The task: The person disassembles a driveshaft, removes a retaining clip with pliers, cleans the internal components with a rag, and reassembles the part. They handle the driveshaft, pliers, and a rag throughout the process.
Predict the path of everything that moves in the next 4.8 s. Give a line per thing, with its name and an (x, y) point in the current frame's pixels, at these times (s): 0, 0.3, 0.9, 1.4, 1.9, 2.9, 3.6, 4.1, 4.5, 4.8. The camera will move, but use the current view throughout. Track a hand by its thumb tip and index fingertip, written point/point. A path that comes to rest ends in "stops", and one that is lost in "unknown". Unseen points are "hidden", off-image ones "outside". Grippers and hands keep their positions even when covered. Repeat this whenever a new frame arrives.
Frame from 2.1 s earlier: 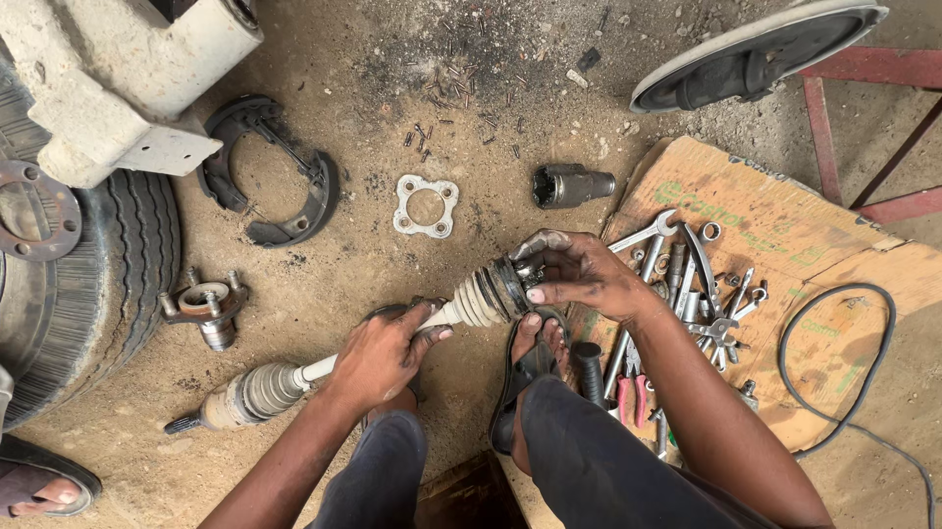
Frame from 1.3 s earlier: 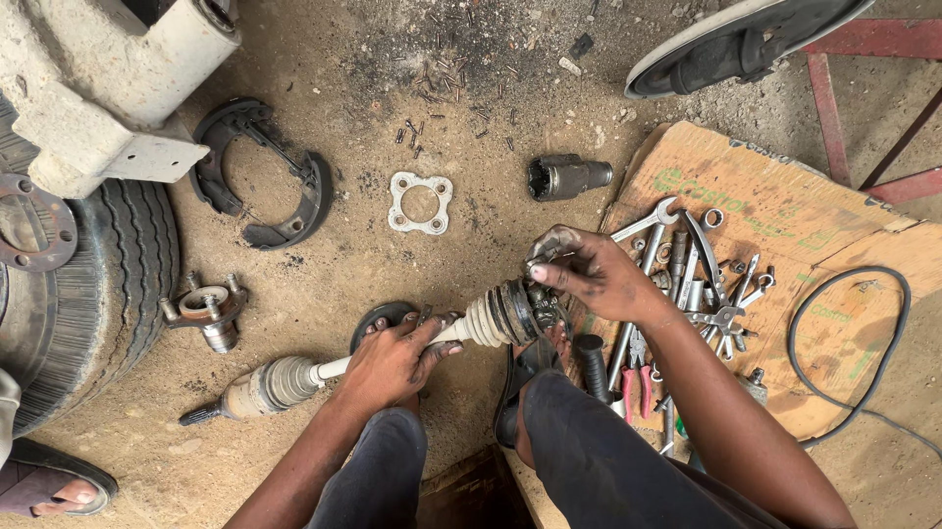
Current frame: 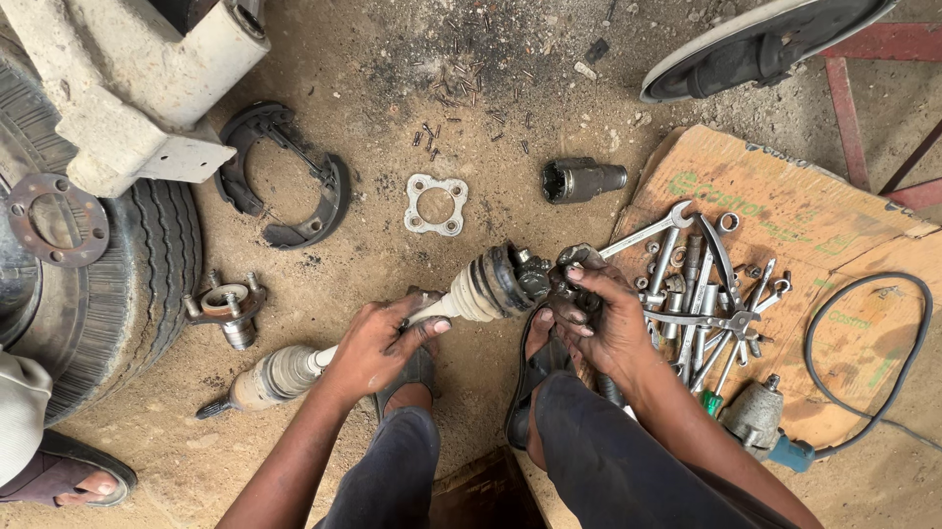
driveshaft with ribbed rubber boots: (375, 338) (374, 335) (406, 343) (399, 353) (404, 337) (423, 347) (403, 365) (409, 357) stops
tan joint housing with splined stub: (247, 392) (246, 390) (290, 385) (272, 401) (288, 395) (319, 382) (269, 406) (268, 397) (270, 398) (266, 390)
small greasy roller ring: (574, 272) (569, 270) (781, 240) (672, 266) (795, 279) (895, 283) (505, 217) (614, 36) (612, 25) (602, 25)
left hand: (441, 327)/(437, 308) (443, 323)/(433, 300) (462, 336)/(449, 313) (471, 341)/(460, 314) (438, 341)/(432, 312) (484, 334)/(478, 314) (489, 359)/(477, 331) (486, 354)/(476, 327) stops
right hand: (573, 275)/(574, 268) (571, 267)/(573, 258) (752, 243)/(743, 237) (661, 272)/(664, 260) (760, 273)/(762, 267) (869, 269)/(871, 267) (513, 224)/(508, 209) (621, 56)/(617, 51) (631, 50)/(633, 20) (651, 25)/outside

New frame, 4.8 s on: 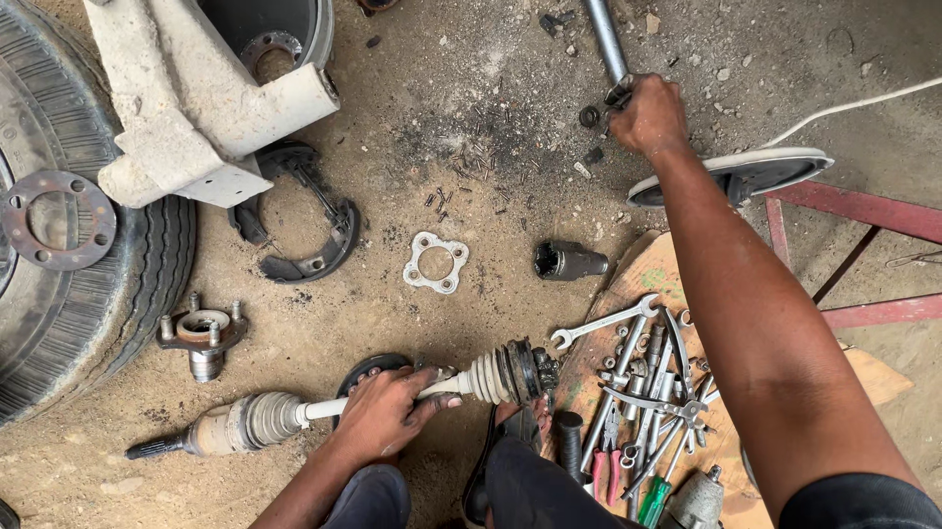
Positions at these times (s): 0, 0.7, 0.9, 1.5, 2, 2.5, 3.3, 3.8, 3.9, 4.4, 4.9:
driveshaft with ribbed rubber boots: (365, 403) (367, 393) (368, 387) (364, 380) (356, 381) (356, 394) (338, 424) (377, 364) (367, 362) (364, 341) (373, 348)
tan joint housing with splined stub: (210, 433) (215, 433) (220, 436) (219, 440) (212, 437) (206, 464) (440, 380) (534, 347) (521, 334) (550, 344) (548, 354)
small greasy roller ring: hidden hidden (555, 335) (595, 328) (593, 110) (605, 122) stops
left hand: (446, 407)/(436, 382) (446, 387)/(438, 368) (451, 379)/(436, 354) (445, 365)/(427, 350) (439, 375)/(421, 361) (442, 374)/(427, 354) outside (301, 387)/(306, 372) (309, 386)/(321, 378) (232, 393)/(242, 397) (212, 392)/(219, 394)
right hand: (619, 124)/(622, 102) (596, 218)/(598, 207) (554, 351)/(558, 336) (579, 332)/(578, 327) (597, 107)/(604, 100) (579, 164)/(590, 142) (496, 493)/(516, 398) (470, 381)/(434, 322) (463, 374)/(422, 320) (476, 372)/(448, 317) (467, 382)/(443, 327)

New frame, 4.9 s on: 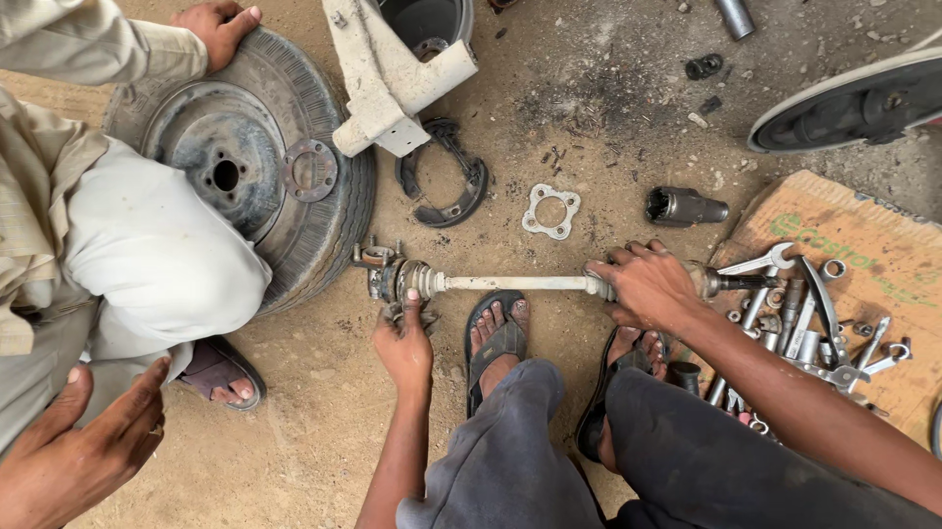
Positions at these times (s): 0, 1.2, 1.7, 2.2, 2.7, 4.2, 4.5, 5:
driveshaft with ribbed rubber boots: (527, 282) (548, 291) stops
tan joint housing with splined stub: (699, 281) (710, 305) stops
right hand: (613, 317)/(589, 267) outside outside unknown

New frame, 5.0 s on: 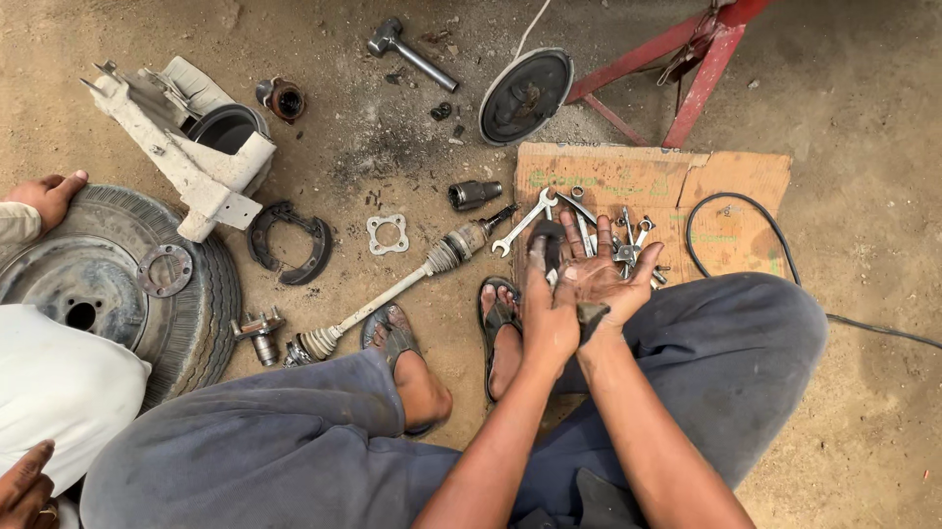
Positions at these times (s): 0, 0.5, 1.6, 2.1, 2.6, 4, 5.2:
driveshaft with ribbed rubber boots: (395, 289) (395, 289) (395, 289) (390, 302) (399, 296) (392, 262) (379, 260)
long steel clip pliers: (601, 232) (601, 232) (601, 232) (594, 255) (605, 227) (483, 177) (441, 158)
dark greasy rag: (567, 279) (543, 235) hidden (432, 270) stops
left hand: (575, 282)/(543, 241) (502, 233)/(528, 238) (479, 267)/(466, 299) (413, 300)/(410, 287) (422, 307)/(416, 278) (463, 207)/(451, 193) (460, 210)/(444, 178)
right hand: (663, 248)/(589, 218) (529, 233)/(541, 217) (591, 244)/(559, 218) (604, 277)/(583, 222) (580, 243)/(589, 238) (471, 172)/(480, 156) (442, 134)/(442, 134)

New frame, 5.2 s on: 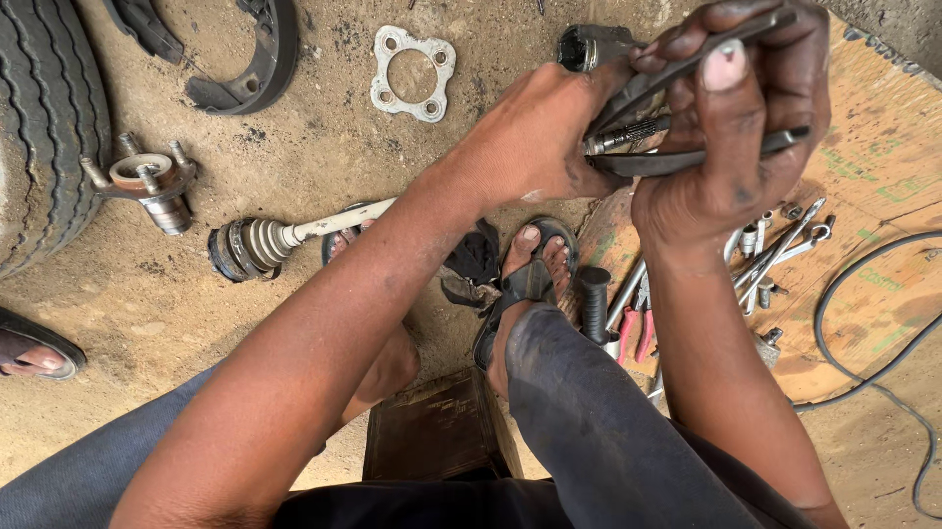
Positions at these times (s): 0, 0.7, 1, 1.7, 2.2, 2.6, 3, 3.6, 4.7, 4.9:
driveshaft with ribbed rubber boots: (395, 209) (393, 205) (399, 217) (408, 210) (407, 211) (419, 223) (424, 229) (424, 241) (389, 235) (389, 231)
tan joint housing with splined stub: (583, 187) (583, 187) (583, 187) (583, 187) (583, 187) (583, 187) (583, 187) (598, 210) (713, 218) (719, 211)
long steel clip pliers: (662, 125) (634, 120) (627, 123) (618, 129) (636, 136) (852, 300) (895, 365) stops
left hand: (599, 180)/(619, 77) (590, 170)/(596, 91) (613, 177)/(616, 60) (542, 213)/(524, 127) (542, 209)/(519, 137) (573, 211)/(537, 152) (563, 237)/(522, 161) (552, 250)/(540, 173) (538, 224)/(514, 135) (542, 220)/(527, 135)
right hand: (730, 61)/(729, 39) (624, 19)/(681, 10) (637, 20)/(665, 30) outside/(653, 31) (679, 105)/outside (851, 270)/outside (619, 243)/(617, 157) (597, 227)/(578, 176) (654, 247)/(683, 172) (662, 248)/(692, 171)

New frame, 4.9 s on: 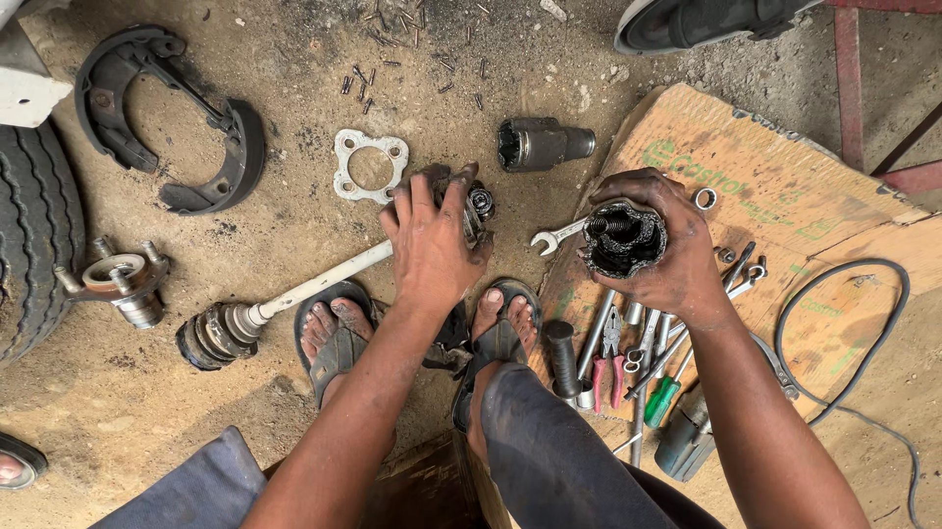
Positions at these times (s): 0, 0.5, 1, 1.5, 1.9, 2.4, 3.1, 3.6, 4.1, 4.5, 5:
tan joint housing with splined stub: (627, 235) (630, 251) (558, 88) (544, 34) (550, 42) stops
small steel roller ring: (480, 201) (485, 198) (484, 201) (479, 193) (492, 190) (490, 193) (489, 195) (490, 195) (563, 75) hidden hidden
left hand: (485, 251)/(461, 176) (470, 222)/(456, 192) (461, 264)/(413, 203) (486, 247)/(449, 174) (481, 251)/(442, 181) (480, 253)/(444, 181) (481, 254)/(447, 183) (481, 255)/(450, 180) (480, 253)/(465, 183) (478, 275)/(447, 191) (465, 289)/(447, 209)
right hand: (589, 270)/(603, 200) (604, 285)/(627, 208) (564, 145)/(592, 84) (548, 95)/(571, 4) (517, 215)/(523, 168) (497, 217)/(497, 175) (499, 219)/(496, 176) (497, 220)/(497, 176) (553, 107)/(565, 59) (527, 113)/(552, 61) (499, 271)/(488, 206)

